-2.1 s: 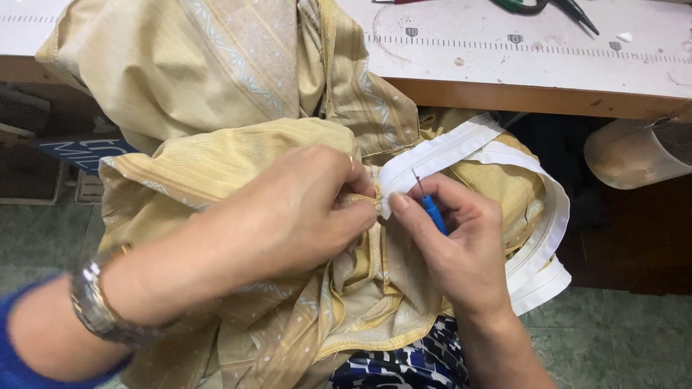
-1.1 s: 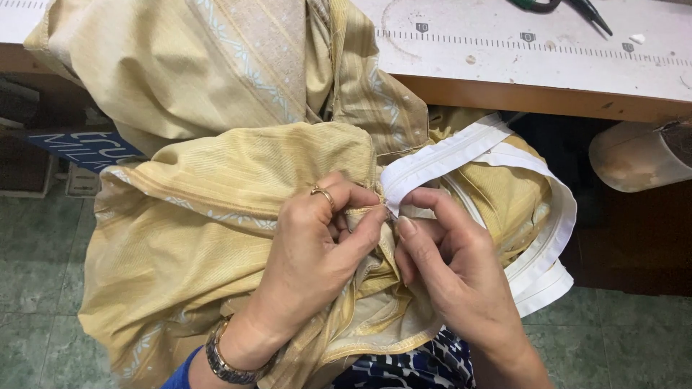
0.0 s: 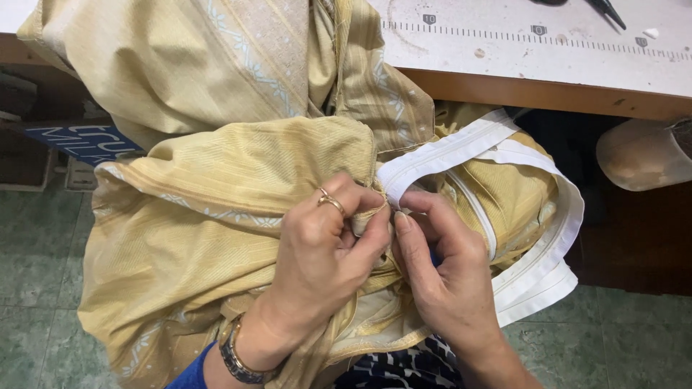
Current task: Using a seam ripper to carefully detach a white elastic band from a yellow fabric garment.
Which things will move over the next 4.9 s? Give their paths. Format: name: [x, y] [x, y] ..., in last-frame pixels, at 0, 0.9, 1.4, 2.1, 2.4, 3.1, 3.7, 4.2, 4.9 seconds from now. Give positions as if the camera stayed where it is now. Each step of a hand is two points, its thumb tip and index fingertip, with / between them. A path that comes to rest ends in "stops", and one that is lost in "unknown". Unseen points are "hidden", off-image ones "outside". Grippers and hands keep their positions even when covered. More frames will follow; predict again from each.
white band: [449, 149] [450, 152] [454, 156] [455, 157] [455, 157] [455, 155] [466, 162] stops
blue seam ripper: [431, 252] [428, 256] [439, 260] [442, 260] [444, 261] [443, 262] [430, 262] [440, 261] hidden
left hand: [384, 207]/[383, 215] [376, 213]/[381, 217] [381, 214]/[378, 220] [383, 216]/[380, 219] [382, 216]/[380, 222] [386, 219]/[384, 219] [382, 217]/[380, 226] [384, 220]/[384, 223] [395, 223]/[392, 237]
right hand: [400, 222]/[394, 208] [398, 224]/[384, 187] [403, 231]/[385, 192] [405, 232]/[390, 193] [406, 232]/[393, 196] [408, 238]/[393, 192] [405, 230]/[395, 198] [407, 239]/[391, 203] [415, 223]/[397, 209]

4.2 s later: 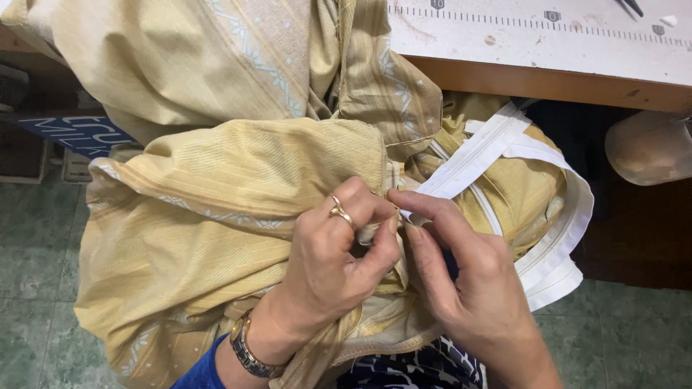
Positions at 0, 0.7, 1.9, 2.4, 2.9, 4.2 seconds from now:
yellow patterned fabric garment: [256, 168] [259, 172] [258, 169] [261, 172] [266, 172] [271, 169]
blue seam ripper: [448, 259] hidden [447, 219] [455, 239] [462, 243] [462, 272]
left hand: [390, 217]/[390, 220] [401, 220]/[397, 234] [401, 213]/[397, 220] [402, 213]/[398, 226] [413, 217]/[406, 225] [412, 221]/[407, 227]
right hand: [413, 236]/[396, 198] [421, 220]/[402, 204] [411, 203]/[412, 217] [413, 222]/[414, 222] [424, 223]/[423, 226] [429, 242]/[426, 209]

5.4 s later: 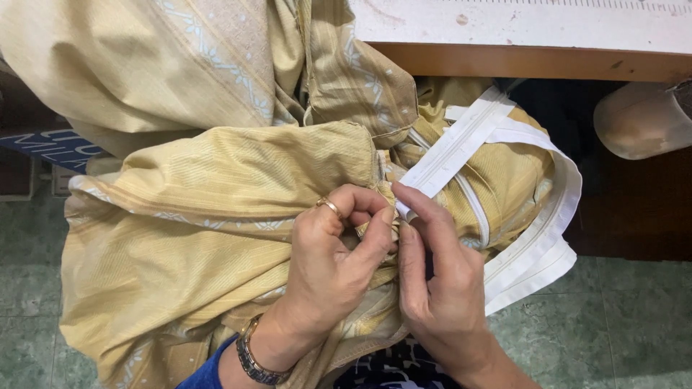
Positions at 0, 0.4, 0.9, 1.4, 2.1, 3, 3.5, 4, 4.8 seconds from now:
yellow patterned fabric garment: [243, 173] [240, 174] [246, 174] [249, 169] [253, 169] [257, 170] [255, 169] [253, 172] [252, 176]
blue seam ripper: hidden [464, 253] [461, 225] [457, 238] [450, 258] [447, 259] hidden hidden hidden
left hand: [389, 212]/[387, 218] [392, 212]/[389, 219] [404, 216]/[404, 220] [404, 196]/[397, 218] [396, 203]/[395, 214] [395, 211]/[395, 214] [390, 210]/[390, 216] [387, 206]/[389, 216] [391, 214]/[390, 224]
right hand: [405, 230]/[400, 188] [419, 232]/[435, 205] [421, 209]/[426, 223] [426, 205]/[434, 199] [412, 226]/[407, 193] [407, 223]/[396, 207] [404, 223]/[395, 208] [402, 221]/[396, 211] [400, 210]/[401, 218]

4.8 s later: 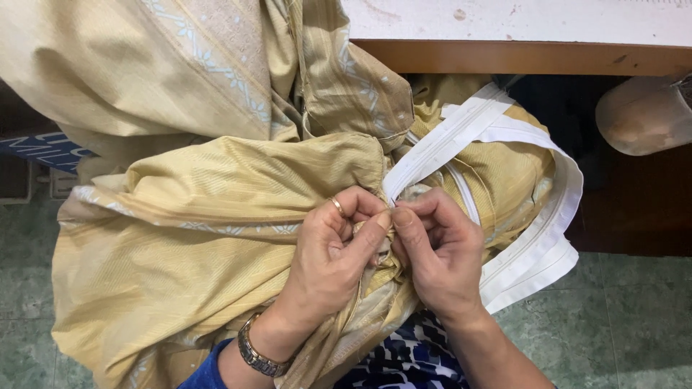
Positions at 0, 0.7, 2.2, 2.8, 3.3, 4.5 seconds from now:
blue seam ripper: hidden [451, 208] [438, 220] hidden hidden hidden
left hand: [389, 217]/[388, 227] [386, 213]/[386, 229] [394, 210]/[390, 214] [394, 212]/[389, 211] [393, 214]/[389, 211] [384, 209]/[383, 217]
right hand: [399, 213]/[399, 220] [412, 199]/[429, 216] [404, 203]/[408, 212] [407, 227]/[398, 212] [411, 224]/[401, 216] [410, 226]/[404, 223]

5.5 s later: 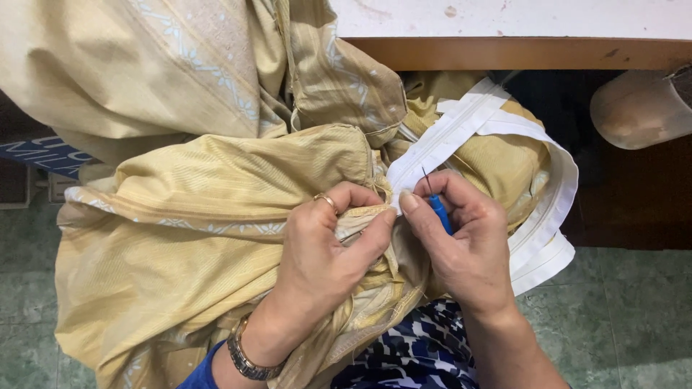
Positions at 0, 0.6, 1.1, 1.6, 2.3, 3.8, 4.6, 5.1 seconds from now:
blue seam ripper: [439, 212] hidden hidden hidden hidden [437, 235] [434, 215] [430, 214]
left hand: [391, 213]/[383, 213] [387, 213]/[382, 210] [387, 215]/[380, 209] [387, 217]/[383, 216] [382, 211]/[378, 217] [374, 207]/[371, 217] [358, 220]/[375, 208] [378, 205]/[373, 213]
right hand: [403, 196]/[411, 209] [406, 228]/[389, 212] [404, 223]/[390, 215] [394, 214]/[394, 225] [403, 226]/[388, 217] [394, 231]/[392, 231] [395, 205]/[402, 219] [395, 201]/[398, 213]

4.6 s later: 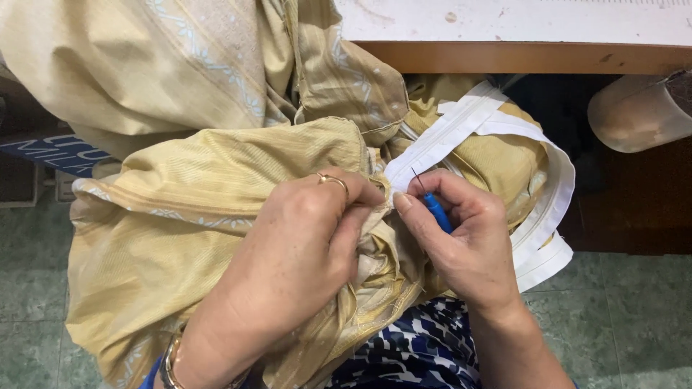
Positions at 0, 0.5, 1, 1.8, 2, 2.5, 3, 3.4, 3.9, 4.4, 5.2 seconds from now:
left hand: [361, 212]/[379, 201] [381, 198]/[377, 206] [382, 199]/[375, 209] [383, 200]/[383, 206] [381, 202]/[381, 207] [383, 201]/[384, 209] [379, 203]/[378, 214] [375, 199]/[372, 213] [381, 196]/[372, 209] [380, 196]/[372, 214] [379, 196]/[378, 216]
right hand: [398, 199]/[404, 213] [398, 196]/[401, 208] [408, 215]/[394, 196] [405, 214]/[391, 199] [406, 214]/[393, 200] [403, 212]/[392, 203] [398, 213]/[392, 215] [396, 214]/[384, 207] [395, 213]/[388, 215] [395, 216]/[393, 212] [396, 220]/[394, 212]

